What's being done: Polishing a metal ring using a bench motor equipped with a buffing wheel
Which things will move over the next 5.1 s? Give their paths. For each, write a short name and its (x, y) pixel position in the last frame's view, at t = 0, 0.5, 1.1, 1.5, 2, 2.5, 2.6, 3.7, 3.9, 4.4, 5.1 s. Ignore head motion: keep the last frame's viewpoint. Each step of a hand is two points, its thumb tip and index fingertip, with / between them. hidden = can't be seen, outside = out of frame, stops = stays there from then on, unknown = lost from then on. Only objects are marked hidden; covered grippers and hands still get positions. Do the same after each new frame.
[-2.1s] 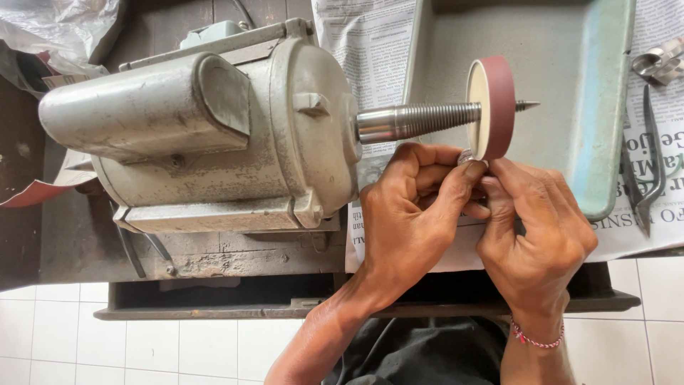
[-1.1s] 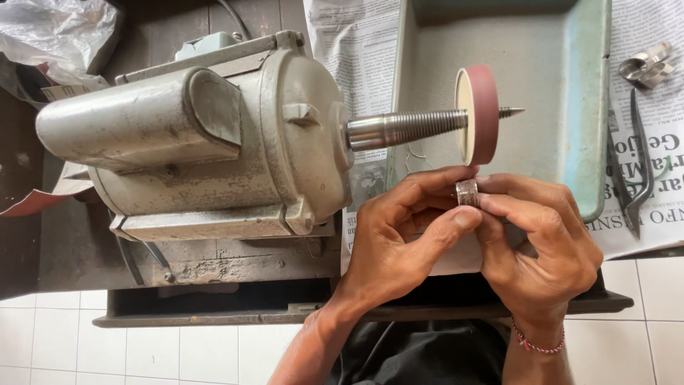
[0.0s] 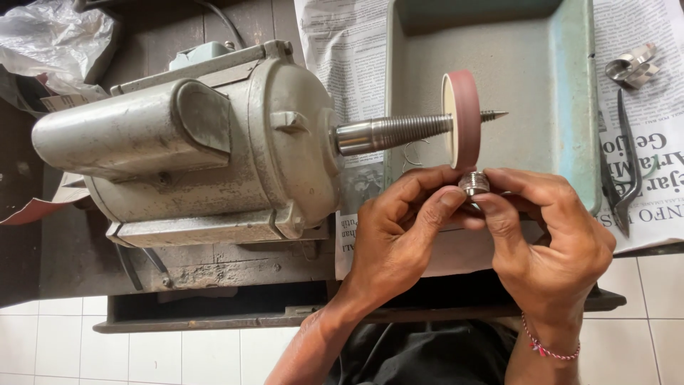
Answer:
wide silver ring: (474, 185) (473, 178) (468, 173) (469, 170) (468, 171) (469, 169) (469, 171) (470, 170) (470, 169) (470, 170) (470, 182)
left hand: (455, 194)/(465, 174) (455, 190)/(462, 171) (449, 178)/(457, 163) (447, 173)/(457, 162) (448, 170)/(459, 159) (450, 170)/(460, 159) (449, 171)/(460, 161) (450, 173)/(459, 164) (450, 172)/(461, 163) (447, 169)/(457, 160) (459, 198)/(464, 175)
right hand: (491, 188)/(502, 175) (484, 182)/(495, 167) (475, 175)/(489, 160) (476, 168)/(487, 156) (476, 167)/(486, 153) (477, 166)/(487, 154) (478, 168)/(488, 155) (477, 170)/(490, 158) (478, 171)/(490, 155) (476, 168)/(486, 154) (485, 179)/(491, 166)

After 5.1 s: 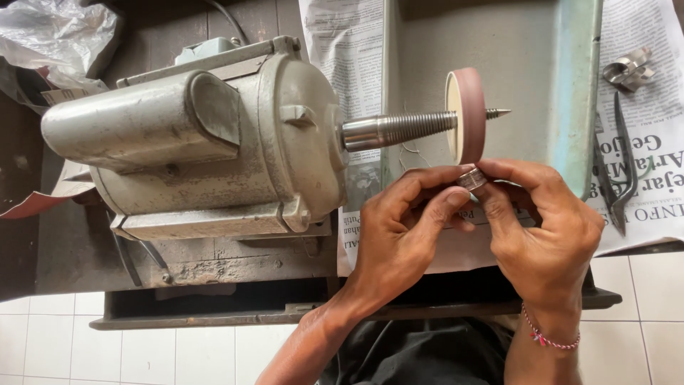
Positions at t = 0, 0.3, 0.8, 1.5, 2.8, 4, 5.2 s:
left hand: (462, 195)/(467, 173) (460, 193)/(461, 174) (459, 190)/(460, 172) (451, 169)/(461, 158) (450, 167)/(462, 156) (450, 178)/(459, 163) (457, 185)/(462, 164)
right hand: (487, 177)/(492, 165) (489, 174)/(492, 162) (486, 174)/(493, 162) (480, 167)/(487, 155) (481, 164)/(488, 154) (478, 175)/(489, 161) (486, 166)/(484, 159)

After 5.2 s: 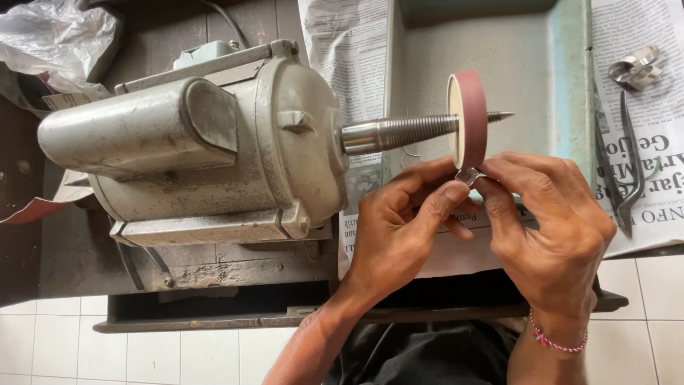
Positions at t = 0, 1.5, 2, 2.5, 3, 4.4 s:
wide silver ring: (469, 178) (468, 172) (468, 171) (468, 172) (484, 192) (484, 195)
left hand: (458, 188)/(463, 166) (450, 175)/(462, 164) (452, 171)/(466, 164) (453, 171)/(467, 167) (466, 205)/(481, 184) (474, 216)/(475, 186)
right hand: (487, 168)/(485, 161) (486, 165)/(493, 161) (486, 161)/(491, 158) (482, 163)/(493, 157) (496, 186)/(515, 184) (501, 187)/(514, 186)

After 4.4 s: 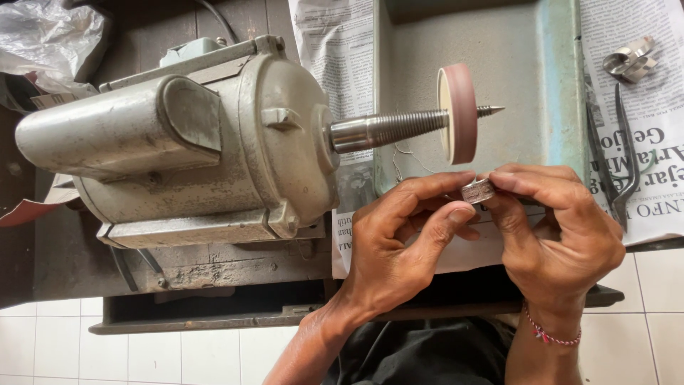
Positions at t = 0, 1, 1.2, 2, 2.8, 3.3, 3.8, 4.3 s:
wide silver ring: (478, 191) (470, 190) (469, 189) (465, 190) (464, 195) (473, 196) stops
left hand: (467, 213)/(467, 182) (465, 211)/(461, 197) (465, 211)/(460, 198) (453, 202)/(460, 200) (443, 194)/(463, 181) (448, 205)/(462, 189) (453, 214)/(451, 192) (460, 219)/(454, 188)
right hand: (495, 183)/(509, 182) (490, 178)/(486, 176) (487, 181)/(488, 176) (467, 207)/(479, 175) (464, 204)/(486, 191) (479, 206)/(491, 190) (478, 207)/(482, 184) (494, 198)/(484, 173)

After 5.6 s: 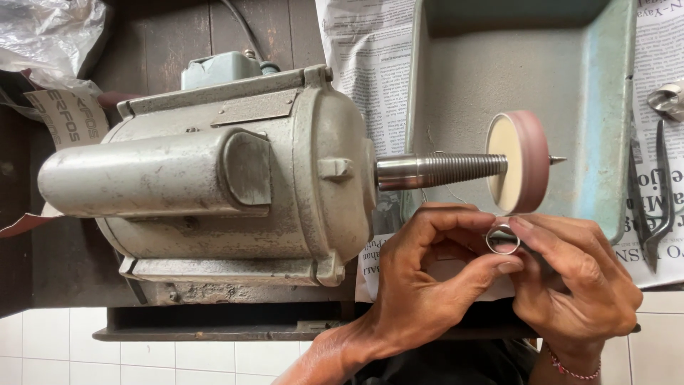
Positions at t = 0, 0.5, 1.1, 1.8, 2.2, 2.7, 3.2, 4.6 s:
wide silver ring: (503, 240) (508, 238) (514, 240) (508, 226) (504, 218) stops
left hand: (515, 265)/(486, 221) (513, 264)/(484, 223) (513, 271)/(491, 234) (507, 248)/(491, 221) (501, 234)/(489, 213) (499, 234)/(487, 216) (503, 229)/(489, 211) (498, 235)/(488, 210)
right hand: (518, 237)/(522, 227) (531, 254)/(534, 235) (523, 250)/(530, 245) (521, 231)/(523, 229) (534, 218)/(528, 224) (530, 214)/(526, 222) (538, 214)/(527, 217) (527, 214)/(521, 217)

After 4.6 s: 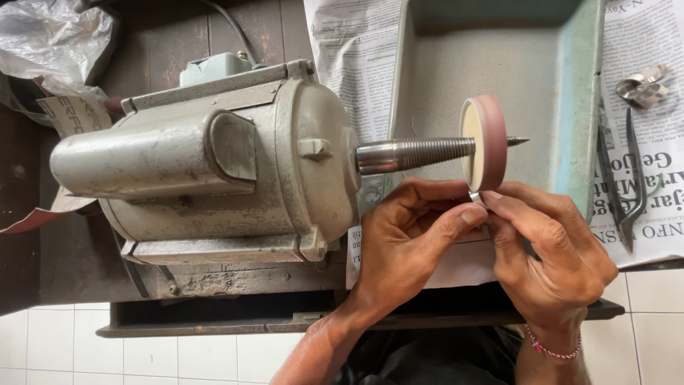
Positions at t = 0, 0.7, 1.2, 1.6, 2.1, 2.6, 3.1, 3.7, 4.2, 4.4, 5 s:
wide silver ring: (478, 198) (478, 197) (474, 194) (496, 198) (494, 215) (485, 222) (479, 206) (482, 200) stops
gray-green plastic tray: (494, 109) (494, 109) (494, 109) (493, 106) (470, 124) stops
left hand: (473, 215)/(464, 192) (472, 208)/(465, 188) (465, 203)/(465, 186) (459, 209)/(457, 198) (486, 236)/(479, 200) (487, 245)/(479, 207) (482, 229)/(470, 200) (483, 216)/(470, 192) (480, 208)/(471, 189) (479, 207)/(472, 192) (479, 212)/(477, 196)
right hand: (500, 195)/(493, 197) (504, 193)/(495, 194) (499, 190)/(496, 193) (496, 196)/(508, 190) (504, 222)/(505, 214) (502, 220)/(502, 225) (498, 216)/(497, 209) (505, 198)/(501, 201) stops

